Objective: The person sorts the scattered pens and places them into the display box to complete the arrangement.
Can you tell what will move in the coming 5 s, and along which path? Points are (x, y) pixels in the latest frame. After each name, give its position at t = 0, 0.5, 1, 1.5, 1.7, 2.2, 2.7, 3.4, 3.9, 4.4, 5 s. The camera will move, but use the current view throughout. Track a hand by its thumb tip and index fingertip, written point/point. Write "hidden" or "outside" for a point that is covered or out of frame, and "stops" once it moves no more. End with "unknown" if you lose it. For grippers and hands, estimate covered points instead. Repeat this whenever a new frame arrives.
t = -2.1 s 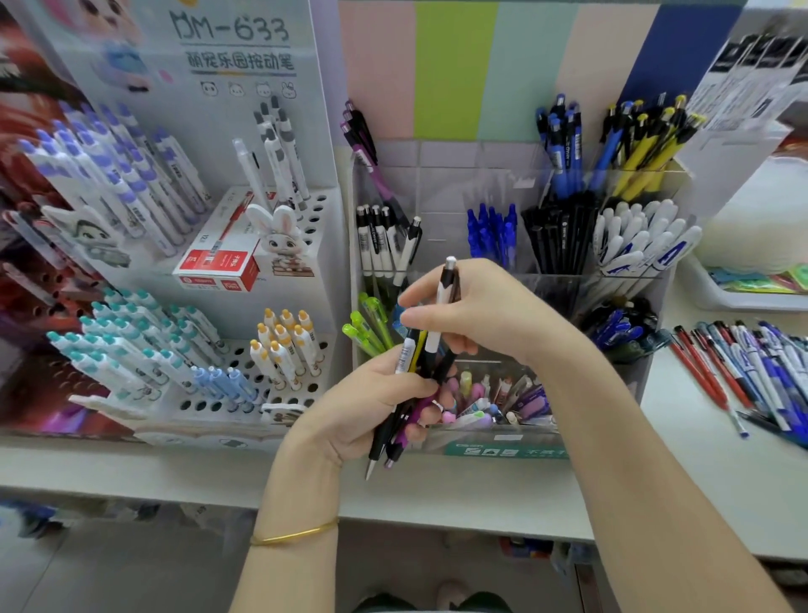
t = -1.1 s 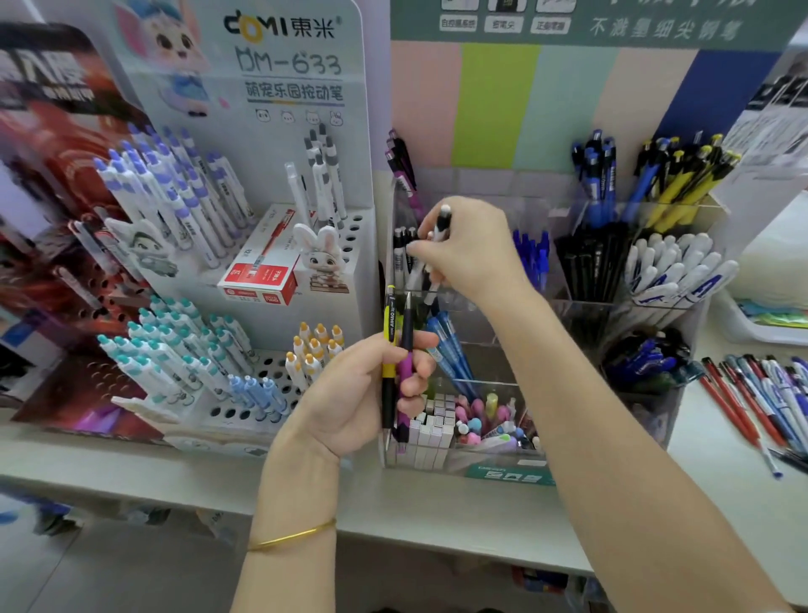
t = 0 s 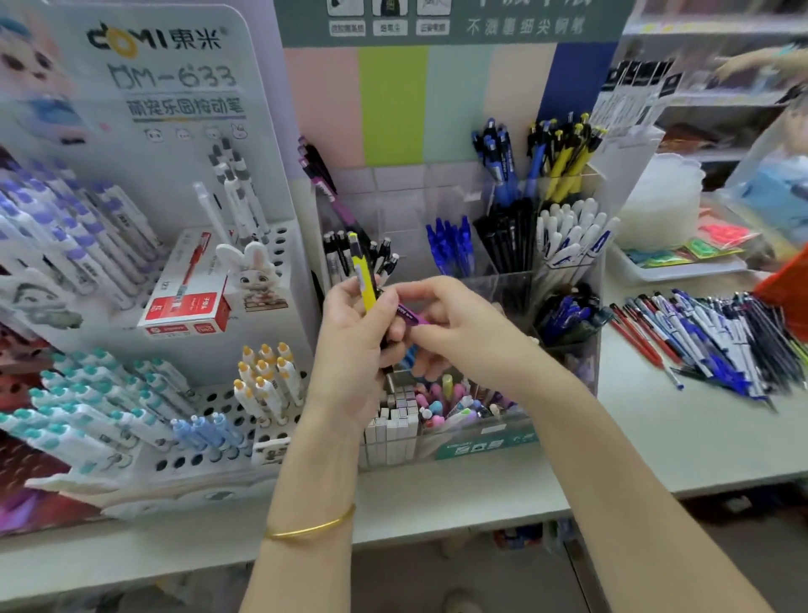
yellow and black click pen: (367, 288) (392, 279) (407, 109) (340, 108) (339, 99) (659, 63) (561, 159) hidden hidden hidden hidden
purple and black click pen: (407, 315) (435, 284) (414, 128) (365, 162) (343, 194) hidden hidden hidden hidden hidden hidden
left hand: (389, 294)/(386, 275) (392, 274)/(392, 253) (328, 241)/(312, 217) (344, 255)/(338, 228) (352, 258)/(348, 232) (492, 264)/(496, 243) (557, 256)/(561, 236) (597, 249)/(605, 233) (703, 317)/(720, 302) (658, 346)/(630, 334) (633, 341)/(615, 333)
right hand: (408, 329)/(389, 295) (407, 223)/(410, 274) (410, 88)/(420, 91) (330, 105)/(324, 93) (328, 89)/(325, 79) (650, 52)/(660, 52) (557, 133)/(571, 116) (629, 174)/(639, 171) (697, 323)/(692, 323) (716, 346)/(699, 338) (704, 326)/(685, 325)

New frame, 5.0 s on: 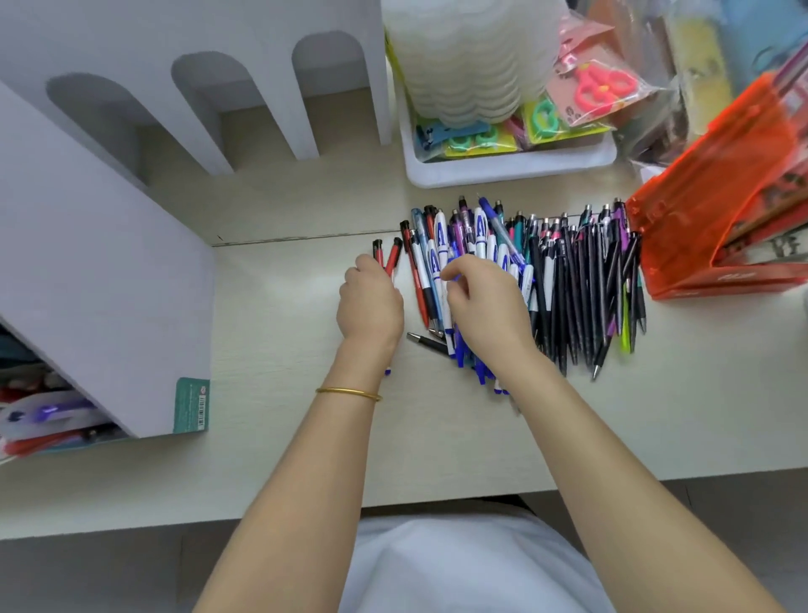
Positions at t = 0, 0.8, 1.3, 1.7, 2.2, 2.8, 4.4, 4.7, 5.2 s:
bunch of assorted pens: (404, 278) (419, 269) (422, 260) (417, 256) (399, 259) (379, 264) (287, 254) (312, 261) (317, 274)
left hand: (383, 285)/(365, 269) (459, 258)/(396, 247) (445, 265)/(395, 244) (440, 260)/(385, 234) (425, 281)/(371, 240) (389, 282)/(358, 261) (325, 252)/(301, 236) (350, 282)/(314, 245) (340, 295)/(308, 260)
right hand: (461, 278)/(444, 270) (486, 259)/(472, 256) (499, 261)/(486, 254) (495, 263)/(484, 256) (491, 265)/(477, 259) (464, 269)/(448, 265) (381, 286)/(328, 290) (363, 271)/(314, 281) (275, 330)/(309, 247)

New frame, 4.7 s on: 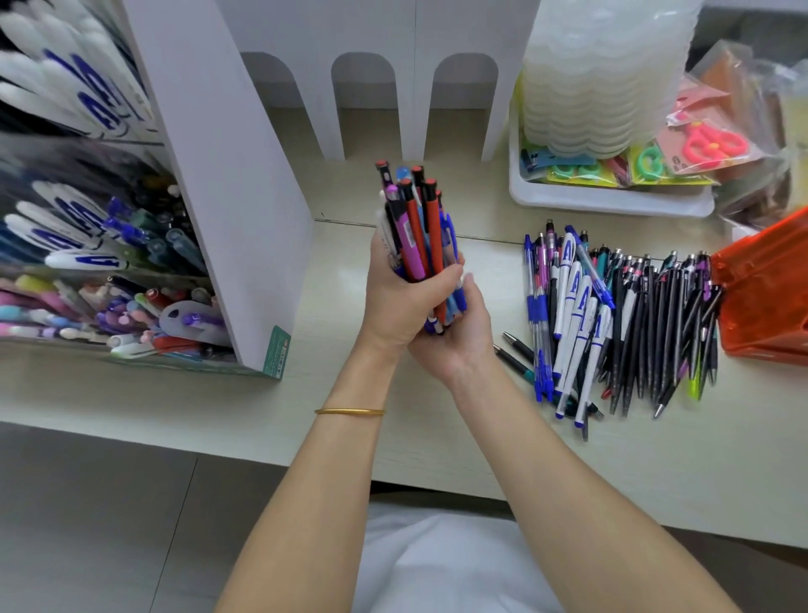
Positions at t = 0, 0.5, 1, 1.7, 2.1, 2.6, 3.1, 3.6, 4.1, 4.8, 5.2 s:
bunch of assorted pens: (418, 246) (421, 258) (404, 276) (395, 269) (411, 286) (385, 362) (220, 539) outside outside outside outside
red pens with black tops: hidden hidden hidden hidden hidden (379, 336) (231, 514) outside outside outside outside
translucent light blue pens: hidden hidden hidden hidden hidden (412, 391) (259, 554) outside outside outside outside
left hand: (460, 268)/(427, 231) (434, 282)/(417, 244) (429, 308)/(405, 259) (424, 302)/(402, 264) (440, 286)/(436, 266) (410, 346)/(414, 318) (227, 496)/(258, 460) outside outside outside outside
right hand: (457, 266)/(410, 266) (382, 297)/(421, 232) (375, 307)/(400, 261) (374, 300)/(390, 247) (427, 275)/(403, 251) (439, 298)/(414, 287) (187, 431)/(175, 414) outside outside outside outside

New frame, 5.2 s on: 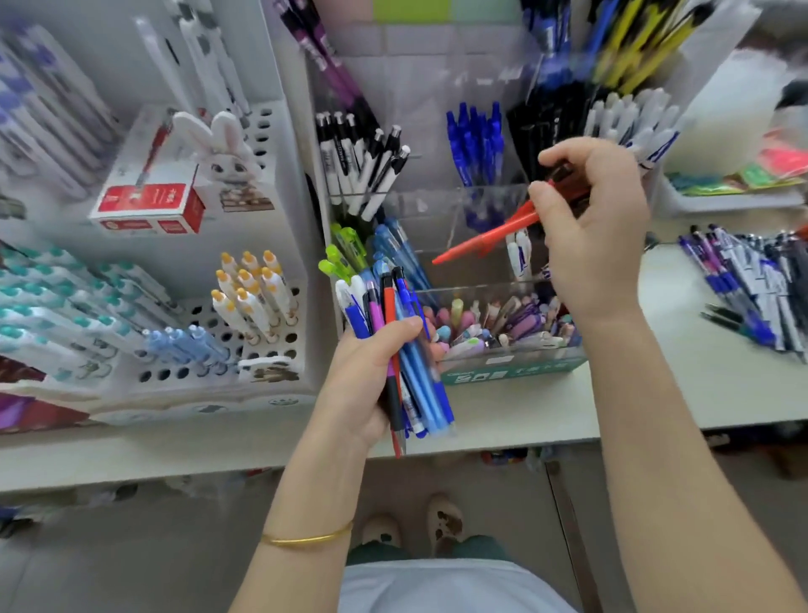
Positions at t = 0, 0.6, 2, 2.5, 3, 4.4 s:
bunch of assorted pens: (399, 354) (426, 343) (434, 346) (435, 353) (427, 344) (435, 347)
red pens with black tops: (508, 227) (479, 261) hidden hidden hidden hidden
red pens with black tops: (390, 329) (422, 318) (465, 323) (504, 337) (480, 323) (484, 316)
translucent light blue pens: (415, 360) (443, 349) (451, 343) (446, 358) (433, 346) (436, 350)
left hand: (425, 322)/(428, 324) (457, 314)/(466, 314) (465, 305)/(465, 304) (468, 329)/(471, 317) (457, 312)/(466, 304) (465, 320)/(477, 319)
right hand: (541, 181)/(540, 155) (487, 234)/(477, 220) (486, 231)/(484, 244) (435, 265)/(446, 286) (444, 235)/(453, 256) (454, 236)/(456, 262)

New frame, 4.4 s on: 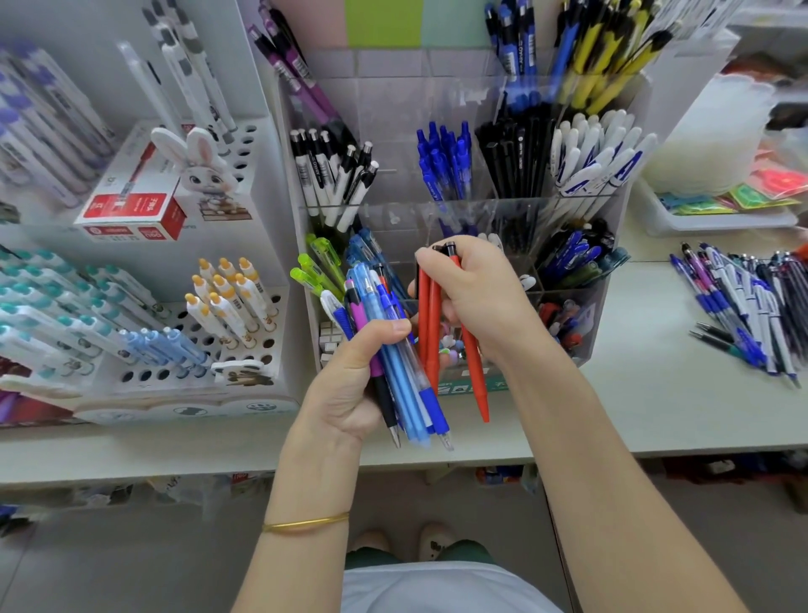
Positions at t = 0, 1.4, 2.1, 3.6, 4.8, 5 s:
bunch of assorted pens: (391, 354) (390, 351) (388, 342) (381, 358) (362, 350) (350, 352)
red pens with black tops: (448, 326) (419, 312) (437, 294) (437, 263) (440, 280) (441, 283)
translucent light blue pens: (393, 356) (394, 351) (396, 339) (392, 357) (398, 345) (414, 285)
left hand: (423, 328)/(432, 328) (428, 340)/(434, 327) (424, 315)/(438, 303) (417, 328)/(408, 313) (387, 318)/(402, 301) (381, 321)/(383, 307)
right hand: (420, 248)/(422, 273) (386, 256)/(411, 299) (441, 219)/(435, 254) (426, 238)/(441, 235) (402, 266)/(393, 257) (436, 210)/(428, 195)

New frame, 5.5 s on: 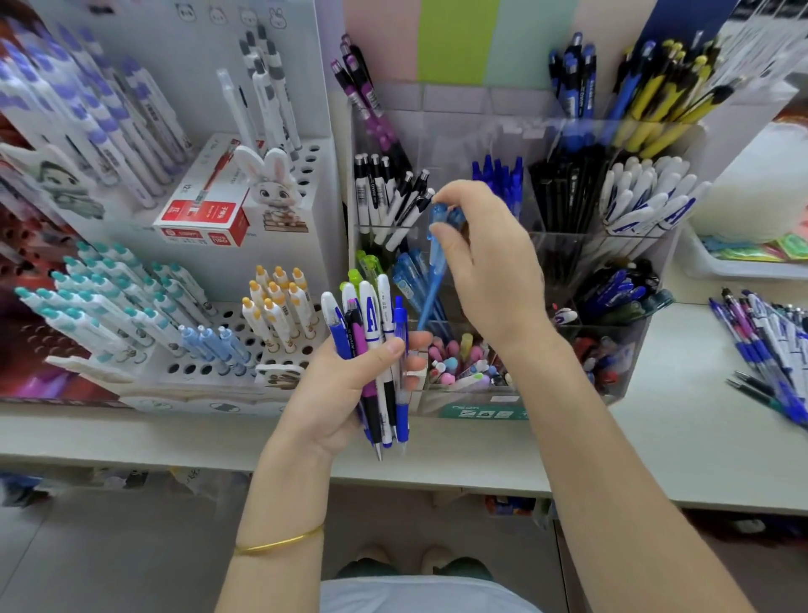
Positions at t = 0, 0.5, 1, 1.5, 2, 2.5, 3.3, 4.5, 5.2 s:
bunch of assorted pens: (374, 364) (371, 362) (364, 362) (367, 361) (374, 362) (385, 378) (394, 399) (384, 408) (349, 434)
translucent light blue pens: (437, 268) (434, 279) (418, 275) (461, 268) (421, 290) hidden hidden hidden hidden
white pens with blue markings: (380, 341) (376, 341) (368, 340) (372, 338) (379, 339) (397, 356) (409, 367) (447, 330) (486, 315)
left hand: (401, 342)/(410, 321) (398, 345)/(401, 316) (385, 340)/(403, 315) (391, 338)/(404, 313) (402, 342)/(414, 315) (428, 355)/(438, 341) (443, 392)/(453, 381) (431, 393)/(453, 378) (397, 423)/(408, 403)
right hand: (441, 220)/(439, 198) (425, 251)/(431, 238) (417, 258)/(424, 254) (473, 234)/(472, 215) (437, 269)/(428, 255) (393, 292)/(394, 291) (385, 305)/(396, 319) (445, 264)/(453, 271) (519, 224)/(507, 257)

